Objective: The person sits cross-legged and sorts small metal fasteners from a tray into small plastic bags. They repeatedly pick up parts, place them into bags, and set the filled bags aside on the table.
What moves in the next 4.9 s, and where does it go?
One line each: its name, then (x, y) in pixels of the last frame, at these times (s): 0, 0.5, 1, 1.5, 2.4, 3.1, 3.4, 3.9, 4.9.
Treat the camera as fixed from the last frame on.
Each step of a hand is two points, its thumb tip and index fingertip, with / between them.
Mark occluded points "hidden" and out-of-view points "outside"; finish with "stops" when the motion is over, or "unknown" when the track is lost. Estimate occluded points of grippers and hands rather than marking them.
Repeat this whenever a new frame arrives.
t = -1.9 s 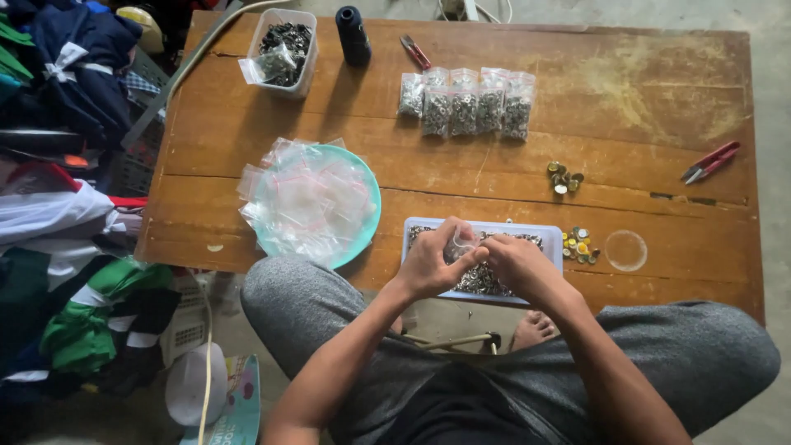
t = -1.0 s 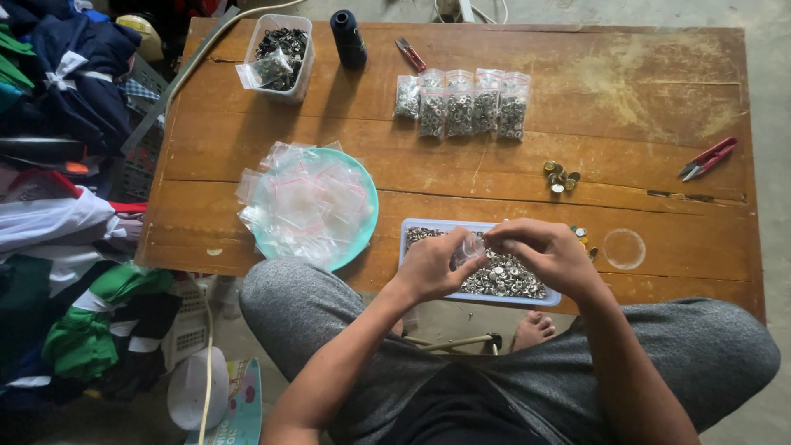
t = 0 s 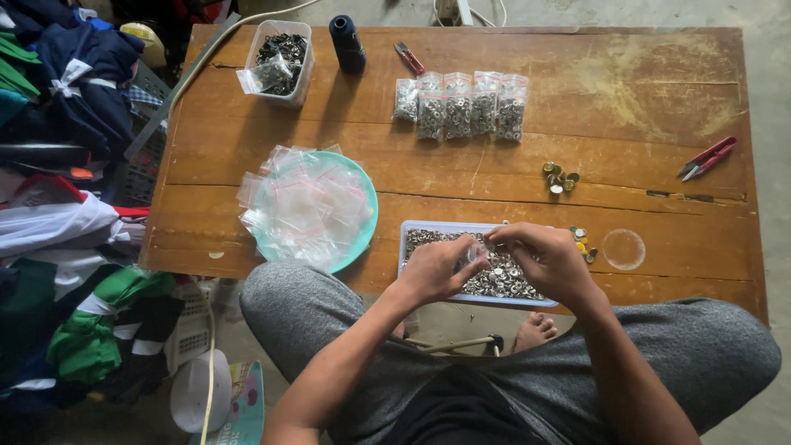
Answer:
small clear plastic zip bag: (472, 256) (473, 256) (467, 256) (462, 252) (471, 258) (472, 257) (472, 255) (459, 245) (462, 247)
left hand: (484, 265)/(476, 254) (490, 270)/(483, 254) (487, 260)/(482, 256) (481, 252)/(473, 249) (476, 266)/(468, 255) (481, 271)/(472, 251) (483, 270)/(473, 249) (480, 248)/(472, 235) (485, 263)/(480, 243)
right hand: (509, 242)/(491, 240) (515, 237)/(497, 238) (480, 267)/(473, 253) (483, 269)/(474, 260) (496, 255)/(480, 243) (496, 254)/(482, 240) (491, 250)/(483, 236) (475, 273)/(475, 253) (489, 263)/(489, 261)

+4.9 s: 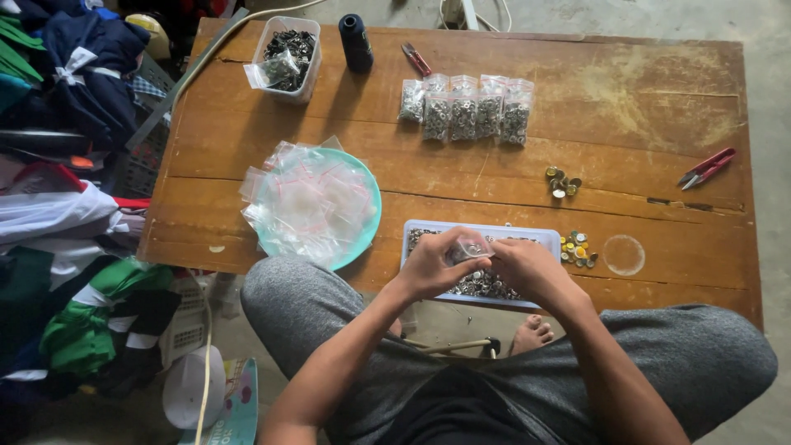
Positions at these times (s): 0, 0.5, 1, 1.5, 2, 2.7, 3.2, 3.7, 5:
small clear plastic zip bag: (468, 248) (475, 255) stops
right hand: (492, 266)/(492, 263) (495, 256)/(487, 251) (497, 264)/(484, 246) (499, 265)/(486, 252) (497, 267)/(487, 257) (498, 263)/(485, 254) (501, 263)/(485, 255) (501, 265)/(487, 255) (499, 264)/(494, 250)

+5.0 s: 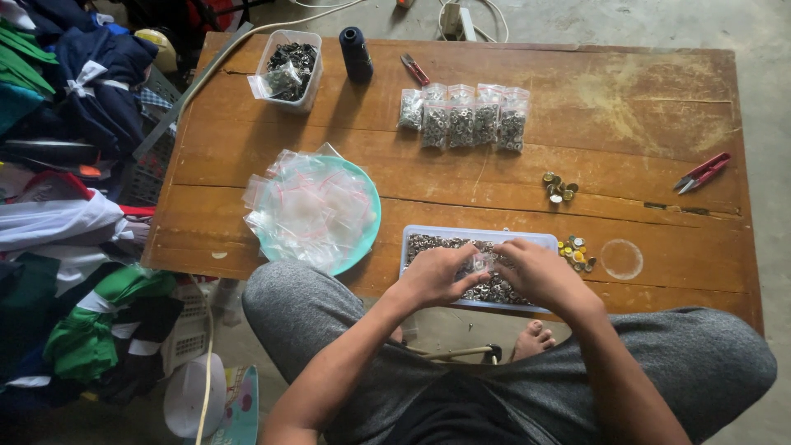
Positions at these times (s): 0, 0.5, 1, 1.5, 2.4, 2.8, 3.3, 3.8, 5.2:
small clear plastic zip bag: (478, 263) (478, 264) (479, 267) (474, 271) (474, 265) (476, 276) (483, 282) (479, 264) (485, 262)
left hand: (483, 278)/(477, 260) (483, 280)/(477, 260) (484, 282)/(476, 264) (497, 282)/(482, 271) (487, 274)/(478, 269) (489, 278)/(482, 283) (496, 285)/(494, 283) (487, 267)/(486, 266) (497, 274)/(492, 260)
right hand: (499, 269)/(494, 255) (495, 279)/(490, 270) (498, 257)/(491, 253) (486, 263)/(473, 253) (502, 271)/(497, 270) (497, 286)/(493, 267) (497, 299)/(488, 281) (497, 271)/(488, 260) (507, 250)/(501, 242)

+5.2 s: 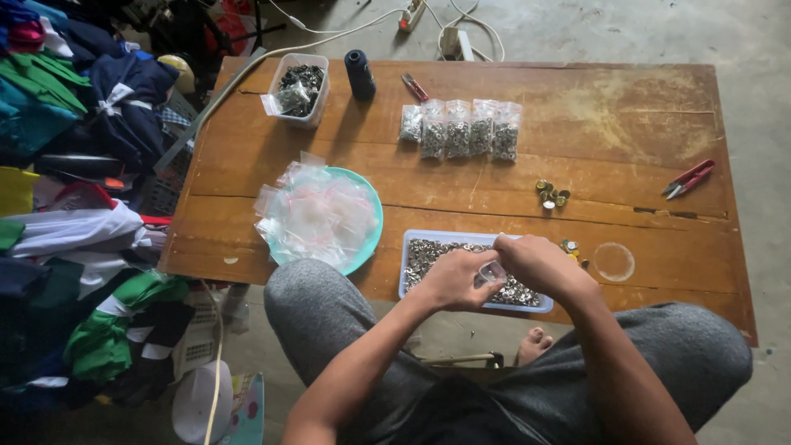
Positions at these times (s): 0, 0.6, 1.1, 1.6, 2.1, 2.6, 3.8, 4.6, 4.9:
small clear plastic zip bag: (489, 274) (478, 266) (475, 263) (466, 258) stops
left hand: (502, 286)/(496, 272) (502, 267)/(481, 280) (495, 268)/(485, 270) (488, 267)/(478, 251) (486, 269)/(481, 250) (491, 280)/(481, 261) (484, 260)/(484, 260) (491, 261)/(478, 267) (486, 258)/(478, 268)
right hand: (511, 263)/(504, 255) (474, 257)/(475, 247) (481, 255)/(474, 236) (482, 266)/(478, 261) (489, 256)/(476, 253) stops

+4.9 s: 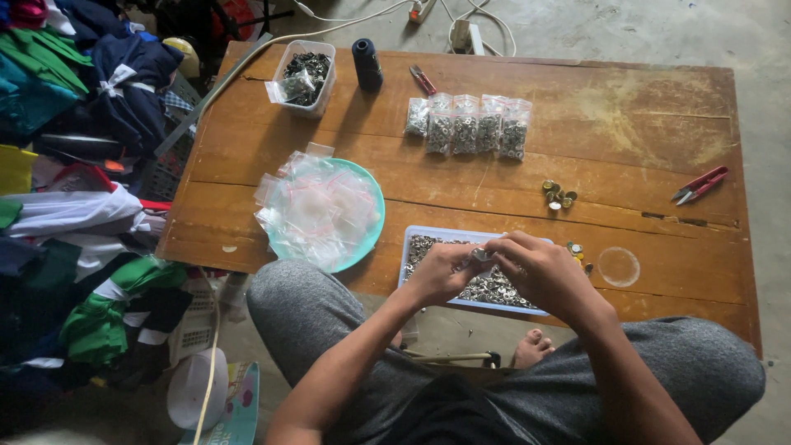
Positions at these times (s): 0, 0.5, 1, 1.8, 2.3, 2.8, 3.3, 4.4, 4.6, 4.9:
small clear plastic zip bag: (477, 257) (474, 257) (476, 256) (471, 264) (475, 259) (482, 269) (485, 280) (482, 273) stops
left hand: (493, 260)/(484, 270) (492, 262)/(486, 266) (485, 262)/(488, 263) (491, 269)/(483, 267) (493, 264)/(487, 270) (500, 283)/(498, 264) (495, 304)/(501, 272) (494, 284)/(493, 274) (490, 278)/(490, 273) (493, 283)/(487, 281)
right hand: (499, 260)/(488, 253) (502, 260)/(486, 252) (503, 262)/(484, 250) (496, 265)/(480, 259) (502, 262)/(484, 257) (503, 264)/(488, 255) (511, 275)/(496, 272) (502, 272)/(496, 268) stops

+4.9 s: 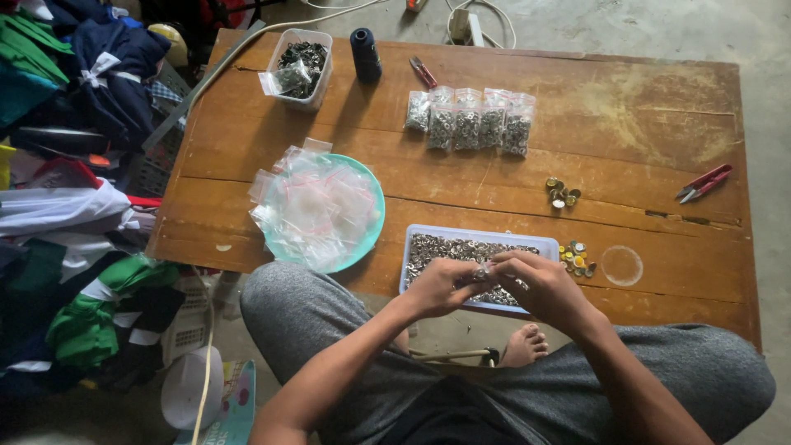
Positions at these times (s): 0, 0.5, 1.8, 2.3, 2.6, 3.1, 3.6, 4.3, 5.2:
small clear plastic zip bag: (480, 273) (479, 271) (480, 261) (483, 260) (491, 263) (487, 254) (476, 254) (459, 248) (473, 257)
left hand: (492, 288)/(485, 286) (492, 283)/(488, 276) (506, 269)/(501, 264) (505, 275)/(502, 265) (511, 285)/(512, 260) (506, 270)/(508, 247) (500, 267)/(491, 255) (484, 249)/(476, 241) (495, 274)/(485, 252)
right hand: (496, 277)/(490, 275) (502, 278)/(488, 264) (506, 267)/(497, 259) (510, 264)/(497, 250) (516, 257)/(506, 249) (517, 253)/(507, 243) (519, 237)/(506, 227) (482, 279)/(476, 273) (508, 267)/(499, 254)

